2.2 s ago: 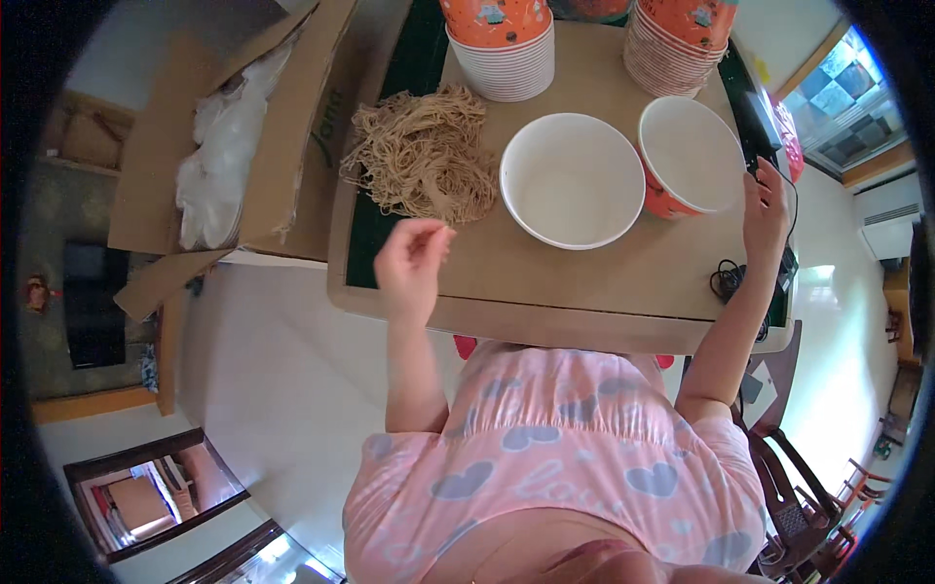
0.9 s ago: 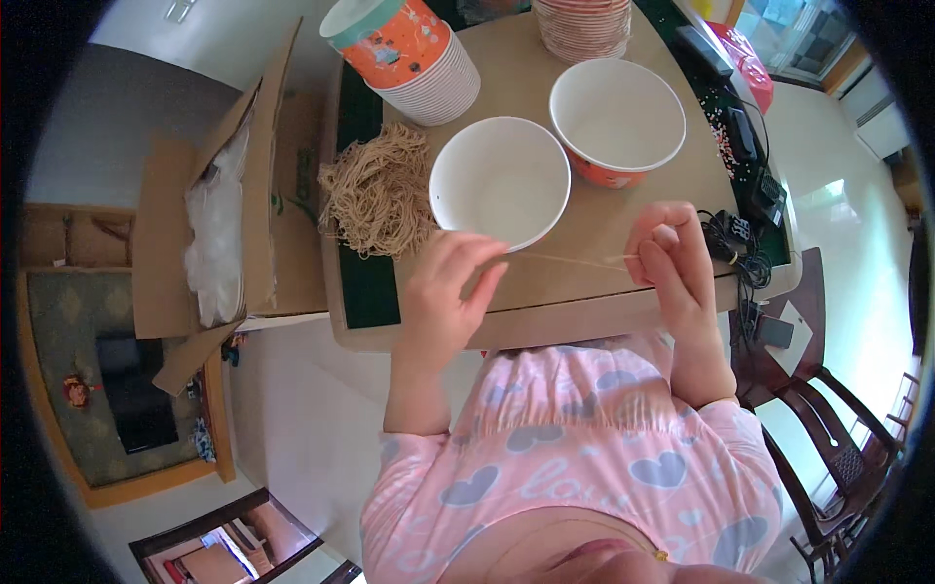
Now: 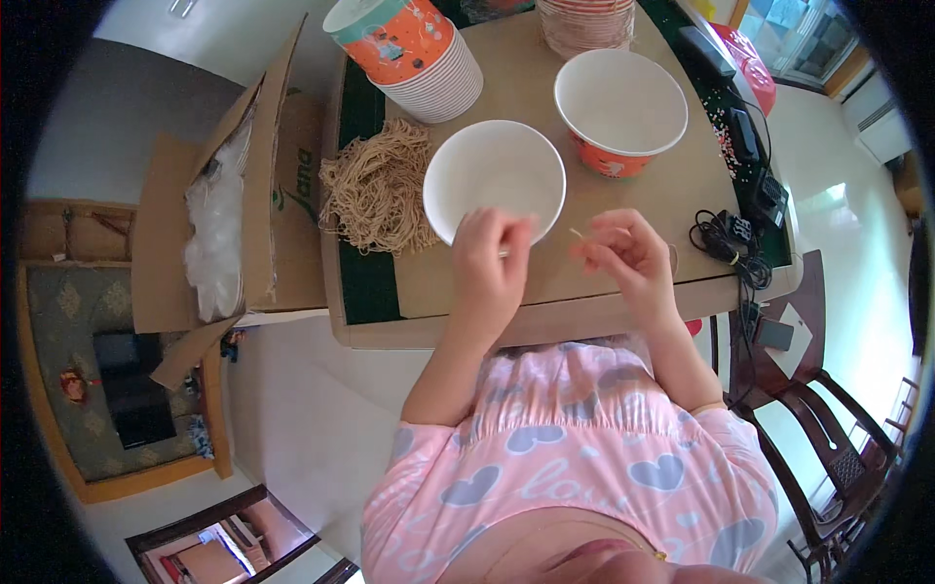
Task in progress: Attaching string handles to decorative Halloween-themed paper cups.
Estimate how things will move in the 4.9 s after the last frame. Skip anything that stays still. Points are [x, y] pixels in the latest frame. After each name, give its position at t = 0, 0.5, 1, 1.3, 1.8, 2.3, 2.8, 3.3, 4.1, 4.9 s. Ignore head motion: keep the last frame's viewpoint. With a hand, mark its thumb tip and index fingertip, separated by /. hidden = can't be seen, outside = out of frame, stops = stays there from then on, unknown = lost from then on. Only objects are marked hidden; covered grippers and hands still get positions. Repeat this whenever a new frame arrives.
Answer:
orange paper cup with white interior: [494, 185] [491, 190] [491, 190] [491, 190] [491, 190] [491, 190] [491, 190] [489, 185] [473, 190] [482, 209]
piece of tan twine: [614, 247] [633, 262] [627, 268] [626, 271] [625, 277] [622, 279] [616, 285] [617, 283] [515, 254] [492, 297]
left hand: [531, 226]/[520, 237] [535, 273]/[528, 291] [527, 284]/[523, 283] [520, 274]/[524, 269] [537, 295]/[540, 268] [531, 270]/[520, 274] [496, 226]/[507, 214] [514, 237]/[527, 228] [508, 215]/[511, 216] [506, 214]/[510, 209]
right hand: [588, 251]/[585, 229] [554, 288]/[553, 276] [544, 283]/[546, 277] [543, 274]/[545, 274] [541, 281]/[537, 284] [536, 285]/[540, 276] [535, 250]/[538, 251] [532, 247]/[535, 246] [504, 306]/[494, 293] [531, 223]/[535, 216]

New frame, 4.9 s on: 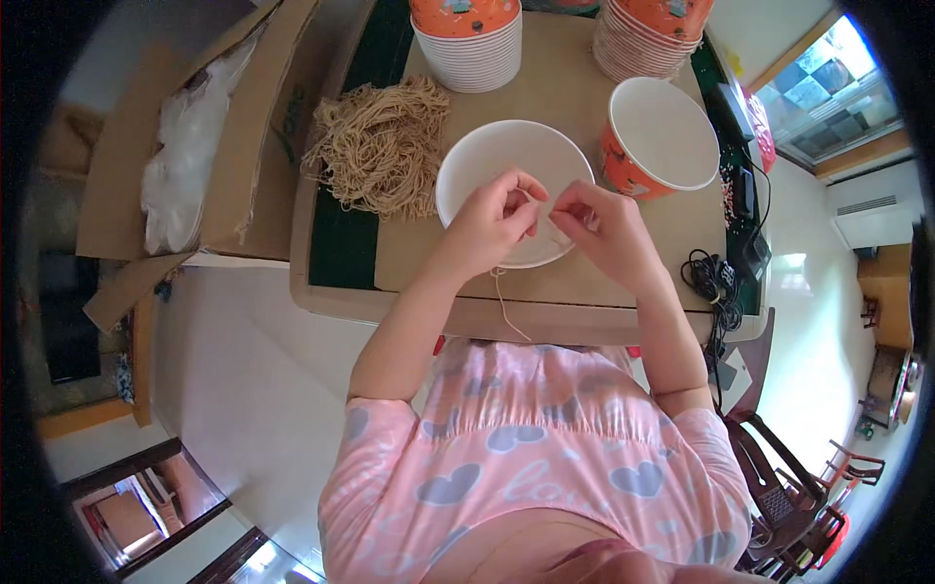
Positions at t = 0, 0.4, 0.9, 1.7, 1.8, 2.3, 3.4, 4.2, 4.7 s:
piece of tan twine: [498, 285] [497, 285] [501, 292] [563, 243] [565, 242] [564, 240] [519, 279] [510, 273] [500, 252]
left hand: [534, 204]/[538, 200] [542, 231]/[544, 226] [538, 219]/[536, 203] [573, 226]/[563, 226] [573, 225]/[562, 226] [575, 224]/[562, 226] [559, 240]/[561, 234] [550, 203]/[558, 211] [536, 220]/[536, 217]
right hand: [557, 220]/[562, 215] [561, 220]/[566, 215] [558, 229]/[562, 223] [642, 170]/[639, 159] [616, 194]/[611, 157] [605, 200]/[608, 192] [580, 224]/[586, 221] [564, 224]/[566, 204] [554, 224]/[550, 211]

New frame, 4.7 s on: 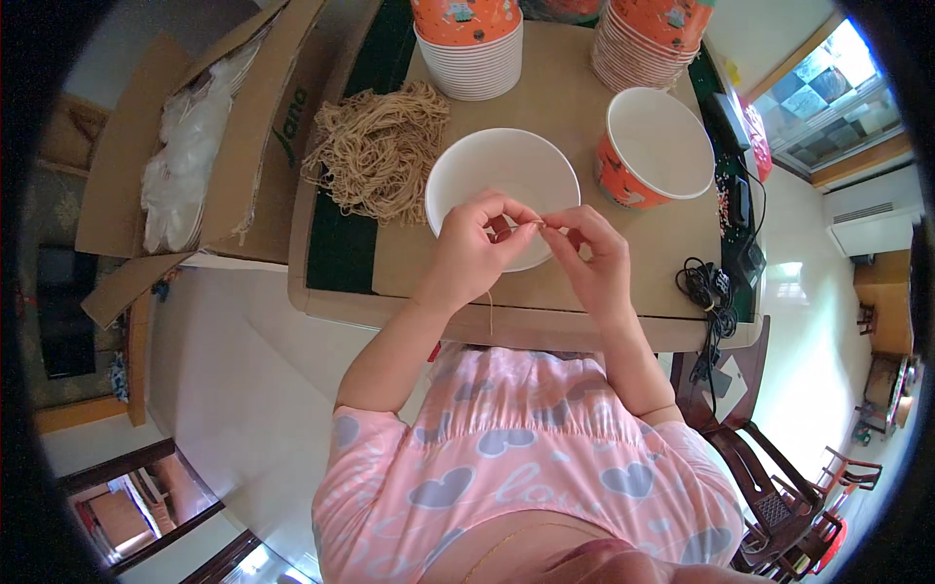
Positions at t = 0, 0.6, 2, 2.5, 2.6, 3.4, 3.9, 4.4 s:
piece of tan twine: [497, 258] [488, 276] [510, 230] [518, 220] [517, 220] [507, 221] [515, 221] [515, 220]
left hand: [532, 227]/[533, 225] [532, 226]/[531, 225] [514, 219]/[513, 212] [512, 217]/[513, 210] [511, 216]/[512, 208] [506, 212]/[507, 203] [519, 223]/[519, 205] [515, 212]/[511, 207]
right hand: [550, 231]/[547, 218] [547, 233]/[547, 218] [537, 232]/[545, 215] [535, 221]/[542, 209] stops

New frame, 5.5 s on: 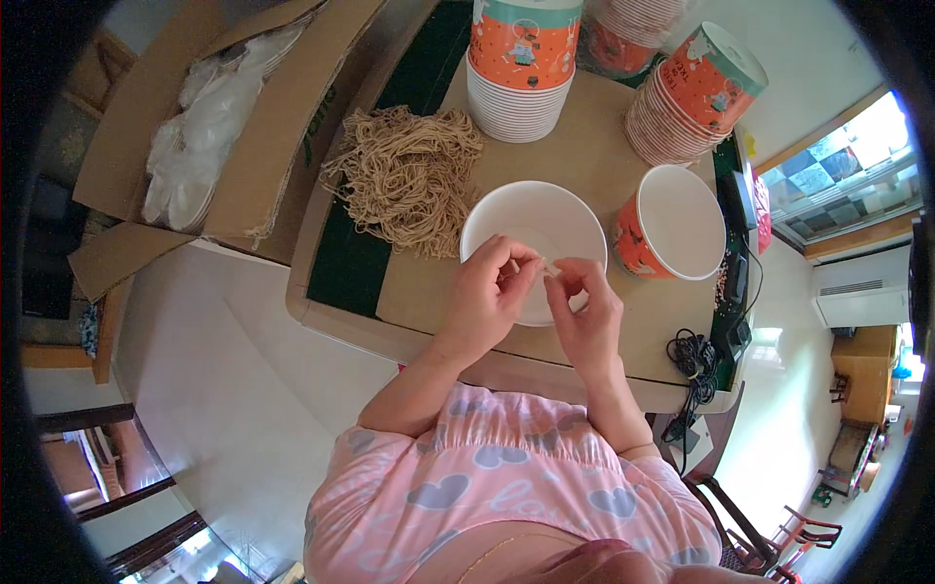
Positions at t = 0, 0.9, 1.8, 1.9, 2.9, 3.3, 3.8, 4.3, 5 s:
orange paper cup with white interior: [533, 250] [533, 250] [528, 246] [528, 246] [544, 240] [541, 233] [537, 233] [525, 234] [518, 271]
piece of tan twine: [542, 270] [539, 272] [534, 328] [535, 328] [531, 296] [509, 348] [516, 325] [587, 348] [601, 349]
left hand: [538, 266]/[529, 259] [534, 260]/[529, 259] [574, 320]/[562, 319] [574, 319]/[563, 319] [485, 266]/[502, 268] [476, 376]/[480, 364] [541, 439]/[550, 434] [504, 294]/[510, 286] [455, 242]/[462, 255]
right hand: [552, 279]/[557, 277] [550, 280]/[548, 274] [562, 312]/[564, 310] [562, 313]/[564, 309] [546, 314]/[545, 307] [545, 318]/[548, 310] [512, 346]/[511, 328] [629, 394]/[610, 401] [770, 418]/[748, 423]

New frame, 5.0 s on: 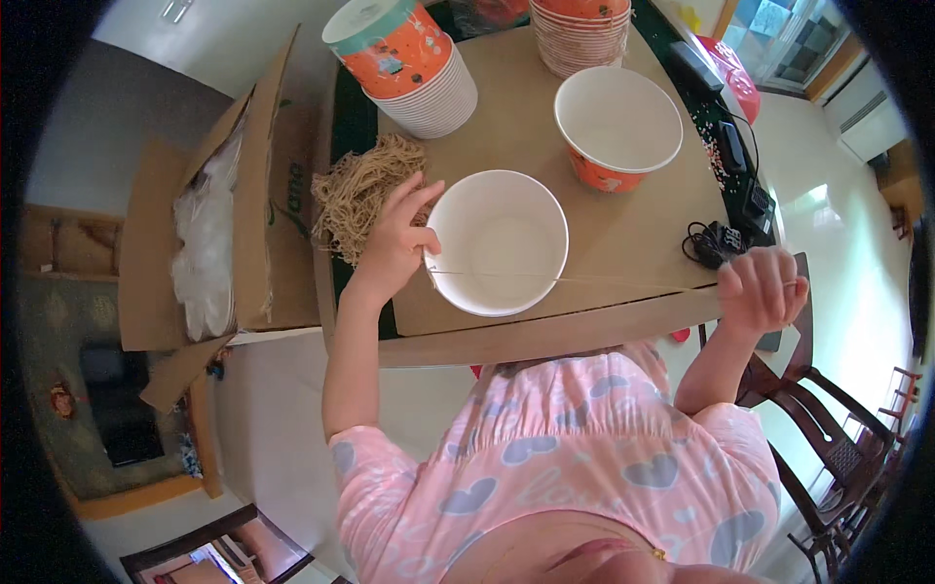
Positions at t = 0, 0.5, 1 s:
piece of tan twine: [580, 282] [556, 285] [519, 278]
left hand: [424, 244]/[432, 252] [435, 240]/[450, 223] [524, 305]/[528, 249]
right hand: [806, 283]/[784, 299] [650, 292]/[651, 269] [567, 333]/[567, 333]

